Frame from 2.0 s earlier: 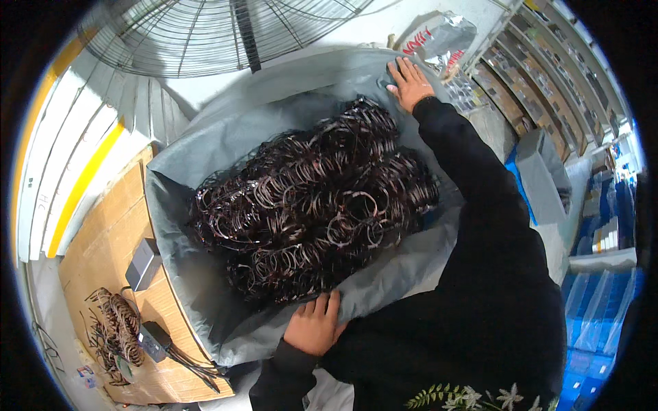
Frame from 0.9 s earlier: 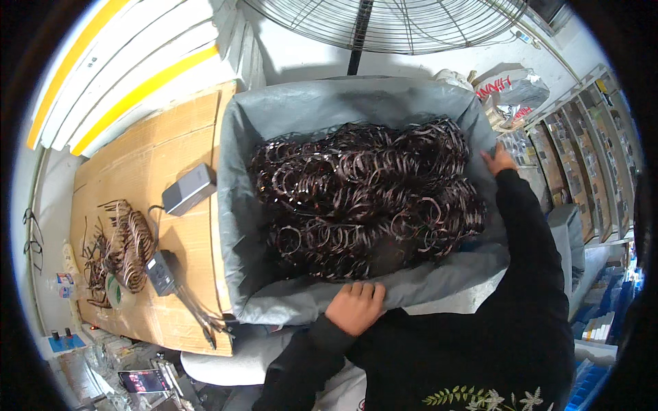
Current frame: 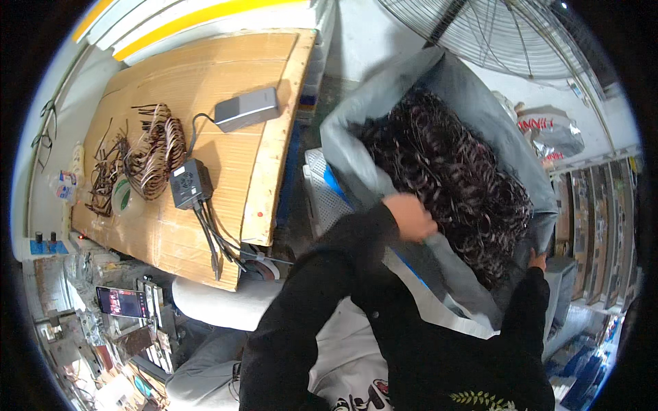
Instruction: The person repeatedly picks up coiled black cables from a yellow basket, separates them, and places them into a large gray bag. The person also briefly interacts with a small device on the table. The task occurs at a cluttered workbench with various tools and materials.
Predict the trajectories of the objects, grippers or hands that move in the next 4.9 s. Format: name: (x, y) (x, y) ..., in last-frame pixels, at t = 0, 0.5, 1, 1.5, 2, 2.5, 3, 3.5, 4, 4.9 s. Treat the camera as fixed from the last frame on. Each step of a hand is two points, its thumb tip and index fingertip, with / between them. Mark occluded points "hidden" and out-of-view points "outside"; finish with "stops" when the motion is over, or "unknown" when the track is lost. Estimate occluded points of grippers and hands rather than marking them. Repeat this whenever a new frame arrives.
gray fabric-lined bin of eyeglass frames: (444, 187) (420, 189) (415, 179) (440, 202) (462, 199) (476, 199) (457, 194) (435, 174) (399, 190) (391, 180)
left hand: (418, 234)/(419, 224) (337, 174)/(355, 157) (366, 189)/(341, 173) (404, 213)/(381, 190) (458, 267)/(465, 239) (414, 281)/(422, 277) (366, 148)/(393, 135) (351, 249)/(351, 245) (281, 271)/(284, 267) (239, 410)/(221, 395)
right hand: (531, 249)/(540, 252) (494, 276)/(502, 281) (513, 199)/(524, 199) (522, 249)/(531, 250) (519, 265)/(528, 268) (517, 272)/(525, 280) (475, 277)/(473, 284) (407, 283)/(400, 271) (438, 280)/(445, 280) (381, 217)/(390, 200)

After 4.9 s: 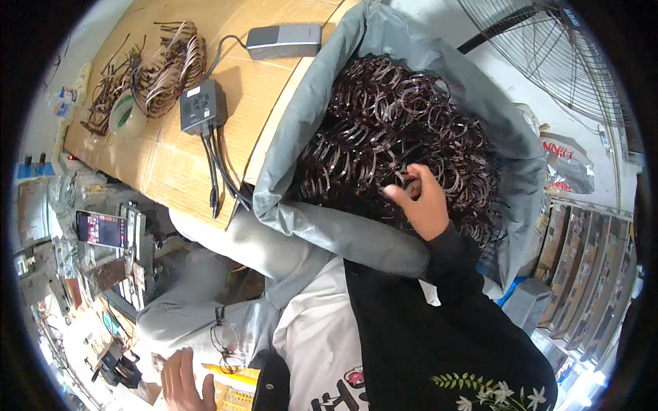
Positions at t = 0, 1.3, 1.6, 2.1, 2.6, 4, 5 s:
small bunch of dark eyeglass frames: hidden hidden hidden (416, 106) (412, 110) (408, 111) (436, 112)
left hand: (208, 363)/(192, 344) (221, 348)/(203, 347) (212, 335)/(186, 326) (269, 296)/(264, 280) (267, 295)/(263, 281) (268, 286)/(263, 271) (272, 285)/(267, 269)
right hand: (394, 185)/(407, 171) (403, 183)/(413, 181) (416, 173)/(424, 168) (417, 86)/(416, 105) (412, 93)/(414, 110) (394, 100)/(411, 121) (469, 96)/(445, 109)

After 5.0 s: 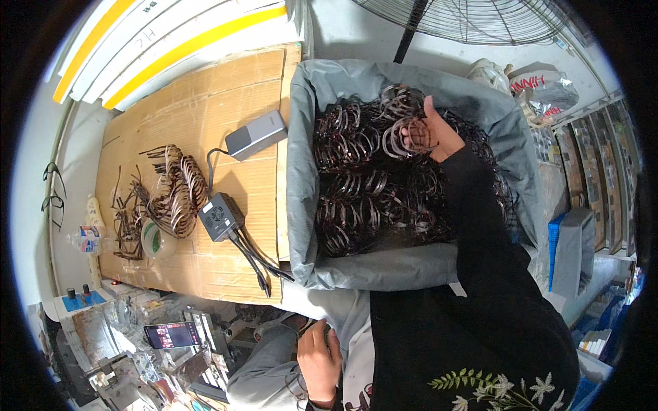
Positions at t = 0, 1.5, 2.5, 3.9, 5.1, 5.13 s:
small bunch of dark eyeglass frames: (405, 128) (309, 379) (311, 381) (299, 391) stops
large bunch of dark eyeglass frames: hidden hidden hidden (392, 194) (400, 206) (401, 205)
left hand: (332, 333)/(324, 322) (309, 400)/(300, 391) (292, 408)/(284, 403) (397, 247)/(388, 220) (393, 210)/(375, 207) (392, 210)/(375, 207)
right hand: (423, 101)/(410, 124) (315, 396)/(301, 382) (322, 337)/(310, 327) (393, 210)/(397, 199) (425, 190)/(424, 192) (427, 189)/(425, 191)

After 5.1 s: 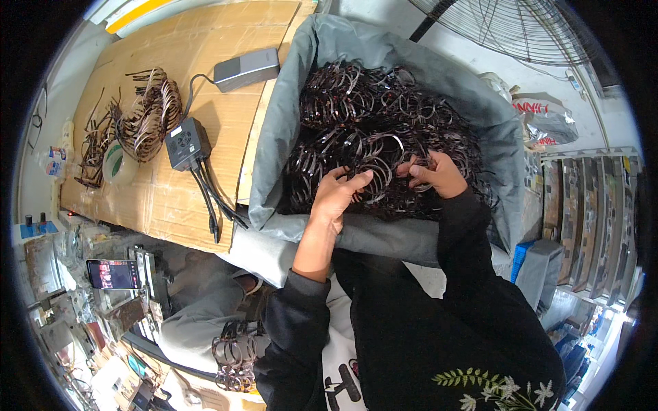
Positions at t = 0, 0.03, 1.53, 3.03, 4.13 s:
large bunch of dark eyeglass frames: (380, 173) (381, 172) (389, 171) (291, 340) (240, 365)
left hand: (374, 173)/(353, 171) (372, 173)/(352, 171) (402, 217)/(376, 159) (311, 373)/(297, 345) (226, 408)/(226, 361)
right hand: (411, 161)/(408, 165) (412, 161)/(409, 164) (443, 130)/(408, 146) (285, 337)/(230, 313) (207, 332)/(198, 334)

